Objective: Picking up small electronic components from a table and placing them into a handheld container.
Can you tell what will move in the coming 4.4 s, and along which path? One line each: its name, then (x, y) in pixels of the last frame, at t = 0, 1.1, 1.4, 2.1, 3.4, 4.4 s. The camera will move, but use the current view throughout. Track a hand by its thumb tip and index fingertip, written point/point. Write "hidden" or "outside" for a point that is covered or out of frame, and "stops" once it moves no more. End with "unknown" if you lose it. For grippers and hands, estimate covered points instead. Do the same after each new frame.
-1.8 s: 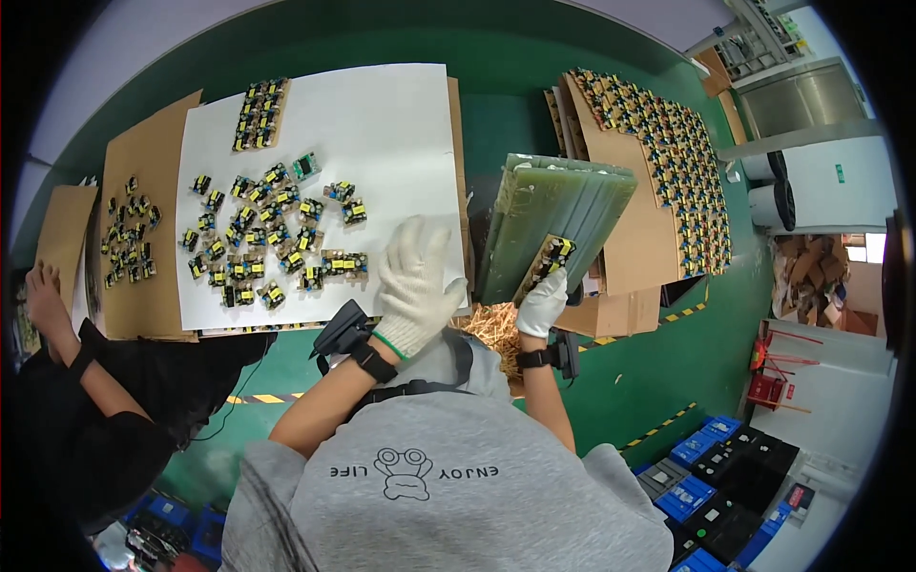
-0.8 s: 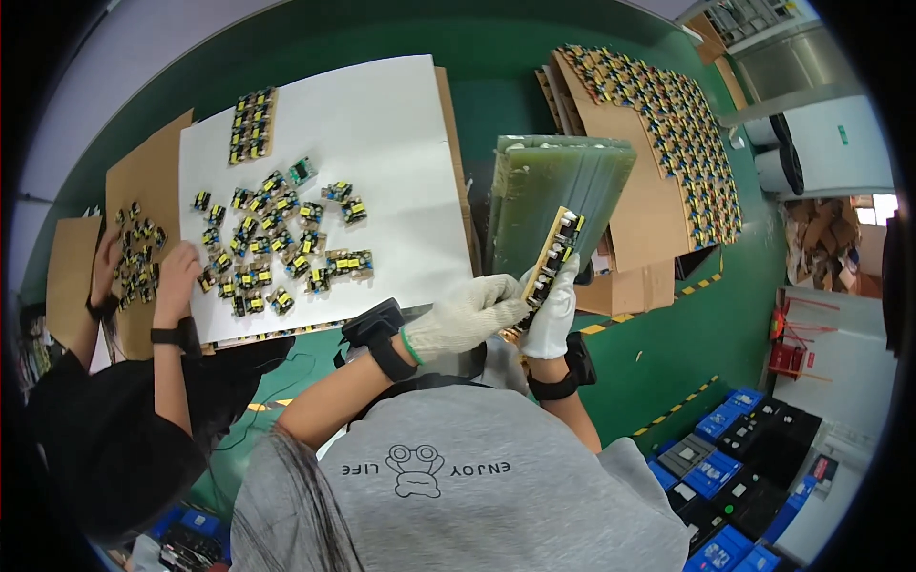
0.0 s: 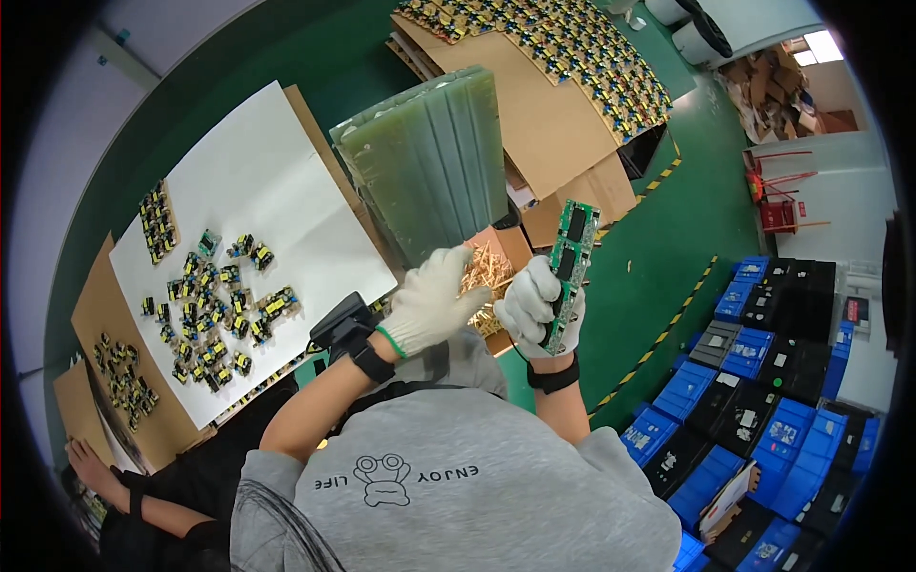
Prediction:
strip of circuit boards with yellow transformers: (568, 272) (224, 337) (209, 367) (200, 348) hidden hidden
left hand: (482, 291)/(467, 259) (209, 343)/(216, 316) (183, 359)/(204, 324) (214, 349)/(192, 348) (199, 364)/(165, 388) (201, 372)/(170, 392)
right hand: (596, 285)/(555, 301) (242, 246)/(264, 290) (178, 250)/(205, 279) (164, 322)/(186, 321) (160, 355)/(169, 341) (156, 276)/(163, 261)

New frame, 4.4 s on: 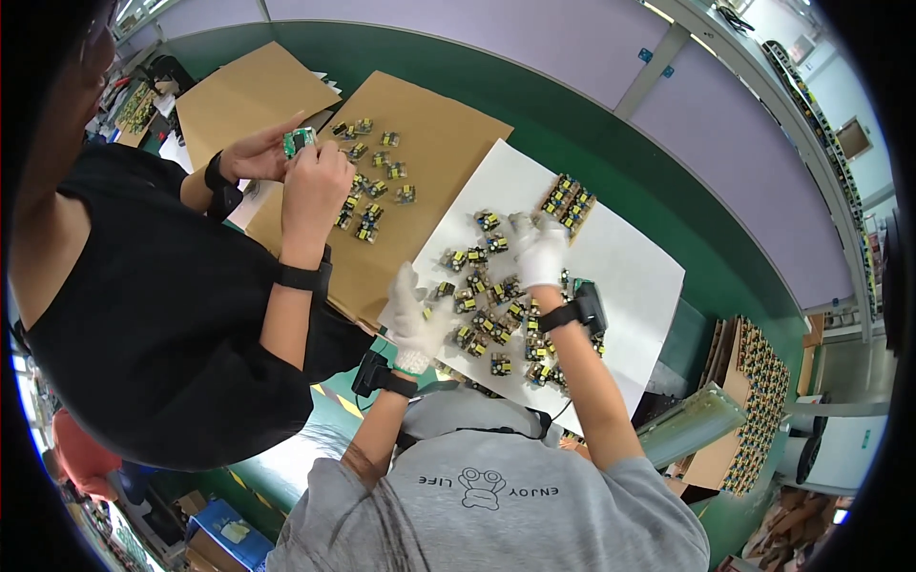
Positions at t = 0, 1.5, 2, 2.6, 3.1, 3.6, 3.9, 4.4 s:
strip of circuit boards with yellow transformers: (575, 213) (680, 453) (685, 439) (677, 447) (670, 453) (682, 454) (678, 444) (675, 442)
left hand: (443, 303)/(401, 267) (448, 299)/(442, 274) (513, 341)/(514, 320) (596, 417)/(601, 390) (627, 450)/(639, 439) (621, 435)/(656, 398) (614, 428)/(637, 389) (609, 431)/(631, 394)
right hand: (517, 221)/(526, 221) (674, 447)/(673, 451) (671, 439)/(672, 443) (675, 449)/(670, 442) (671, 469)/(693, 469) (656, 444)/(661, 448) (659, 436)/(662, 441) (667, 443)/(662, 442)

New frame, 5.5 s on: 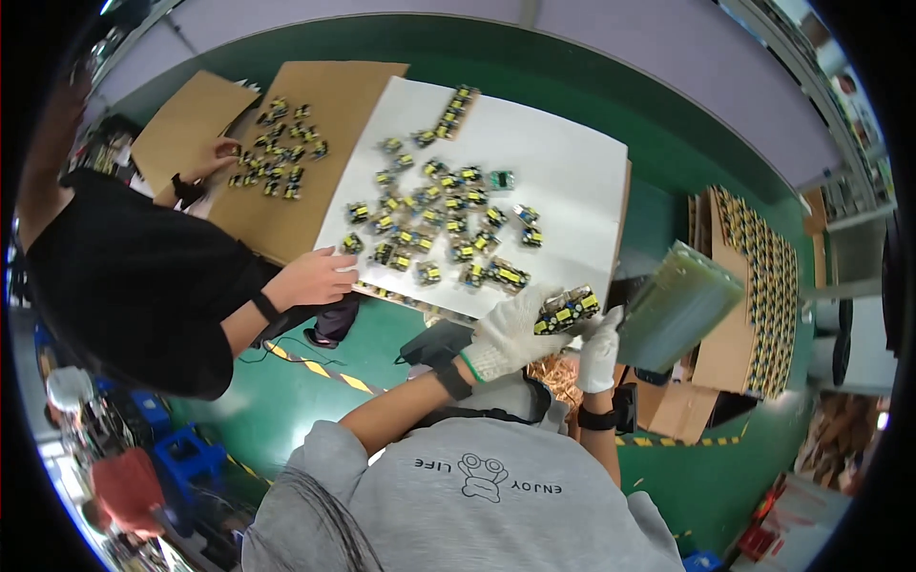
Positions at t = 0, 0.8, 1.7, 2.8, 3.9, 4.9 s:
strip of circuit boards with yellow transformers: (565, 310) (358, 230) hidden hidden hidden hidden
strip of circuit boards with yellow transformers: (455, 112) (455, 112) (455, 112) (460, 103) (676, 347) (659, 340)
left hand: (568, 344)/(560, 290) (377, 234)/(342, 217) (384, 203)/(350, 195) (366, 233)/(324, 219) (415, 211)/(387, 185) (556, 279)/(542, 238)
right hand: (614, 315)/(579, 312) (358, 176)/(376, 183) (379, 132)/(392, 138) (433, 116)/(461, 106) (681, 340)/(682, 346) (664, 336)/(658, 342)

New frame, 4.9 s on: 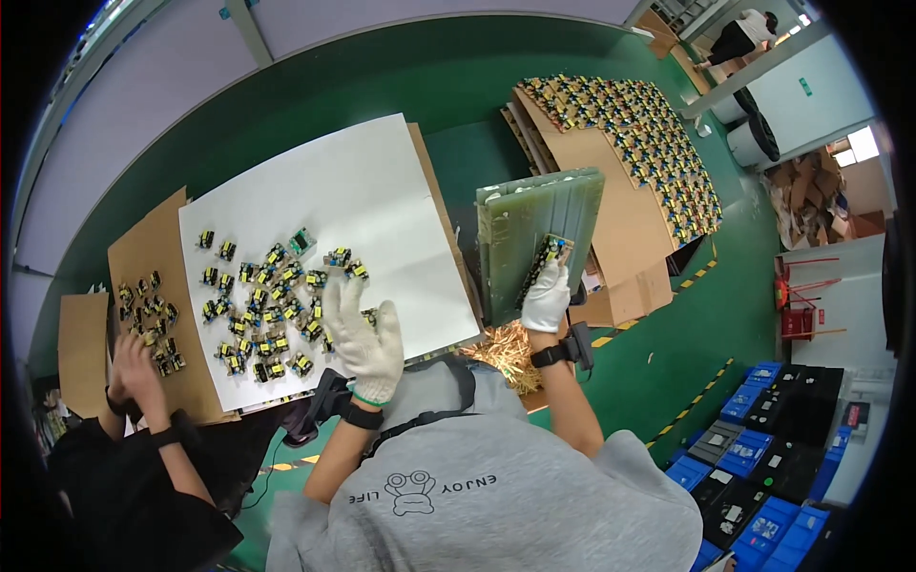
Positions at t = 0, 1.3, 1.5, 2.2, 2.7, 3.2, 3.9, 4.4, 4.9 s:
strip of circuit boards with yellow transformers: (545, 269) (542, 261) (546, 260) (547, 259) (501, 294) (342, 313) hidden hidden hidden
left hand: (388, 305)/(348, 282) (452, 301)/(432, 251) (444, 305)/(421, 256) (470, 321)/(450, 274) (483, 313)/(488, 287) (348, 318)/(325, 312) (268, 302)/(249, 288) (271, 283)/(218, 270) (237, 294)/(185, 300)
right hand: (549, 262)/(549, 268) (529, 273)/(544, 270) (538, 268)/(546, 266) (552, 266)/(549, 266) (516, 300)/(514, 298) (346, 264)/(370, 288) (236, 263)/(260, 262) (255, 251)/(269, 243) (248, 210)/(260, 221)

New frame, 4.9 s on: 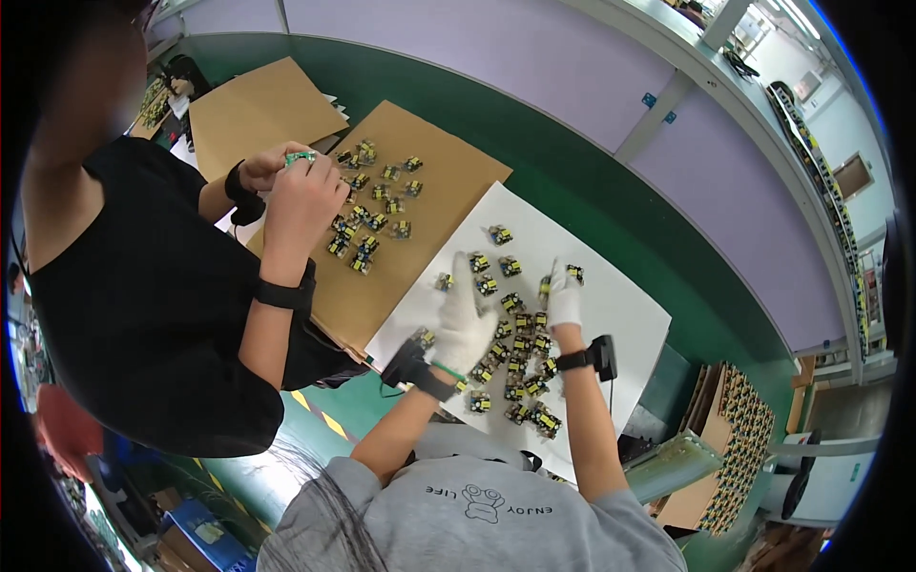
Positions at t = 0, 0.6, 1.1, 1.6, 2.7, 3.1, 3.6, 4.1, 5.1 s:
strip of circuit boards with yellow transformers: hidden hidden hidden (562, 472) (578, 486) (585, 501) (629, 531) (644, 523) (620, 525)
left hand: (487, 304)/(450, 256) (434, 289)/(391, 265) (407, 298)/(397, 294) (447, 320)/(451, 327) (477, 391)/(473, 371) (500, 428)/(501, 407) (535, 472)/(546, 457) (571, 498)/(585, 483) (562, 521)/(580, 507)
right hand: (549, 262)/(536, 272) (623, 319)/(640, 320) (636, 380)/(638, 392) (654, 368)/(653, 372) (573, 485)/(586, 492) (584, 496)/(584, 497) (632, 527)/(629, 527) (644, 521)/(638, 522) (623, 522)/(618, 524)

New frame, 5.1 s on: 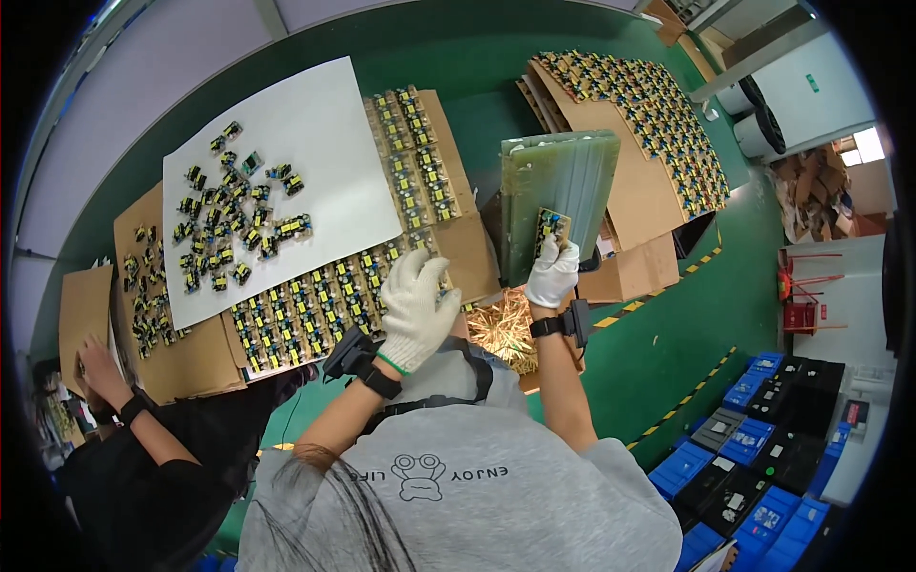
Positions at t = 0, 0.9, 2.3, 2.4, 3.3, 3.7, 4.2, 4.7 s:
strip of circuit boards with yellow transformers: (550, 240) (553, 242) (565, 227) (563, 227) (295, 259) (317, 249) hidden hidden
left hand: (453, 296)/(442, 264) (491, 280)/(481, 245) (479, 263)/(451, 211) (474, 269)/(447, 219) (299, 268)/(272, 263) (315, 255)/(296, 245) (297, 233)/(263, 218) (245, 274)/(194, 289)
right hand: (551, 235)/(554, 242) (562, 236)/(559, 236) (569, 233)/(565, 237) (572, 231)/(567, 235) (333, 164)/(339, 171) (305, 209)/(323, 223) (272, 226)/(293, 223) (346, 147)/(372, 131)

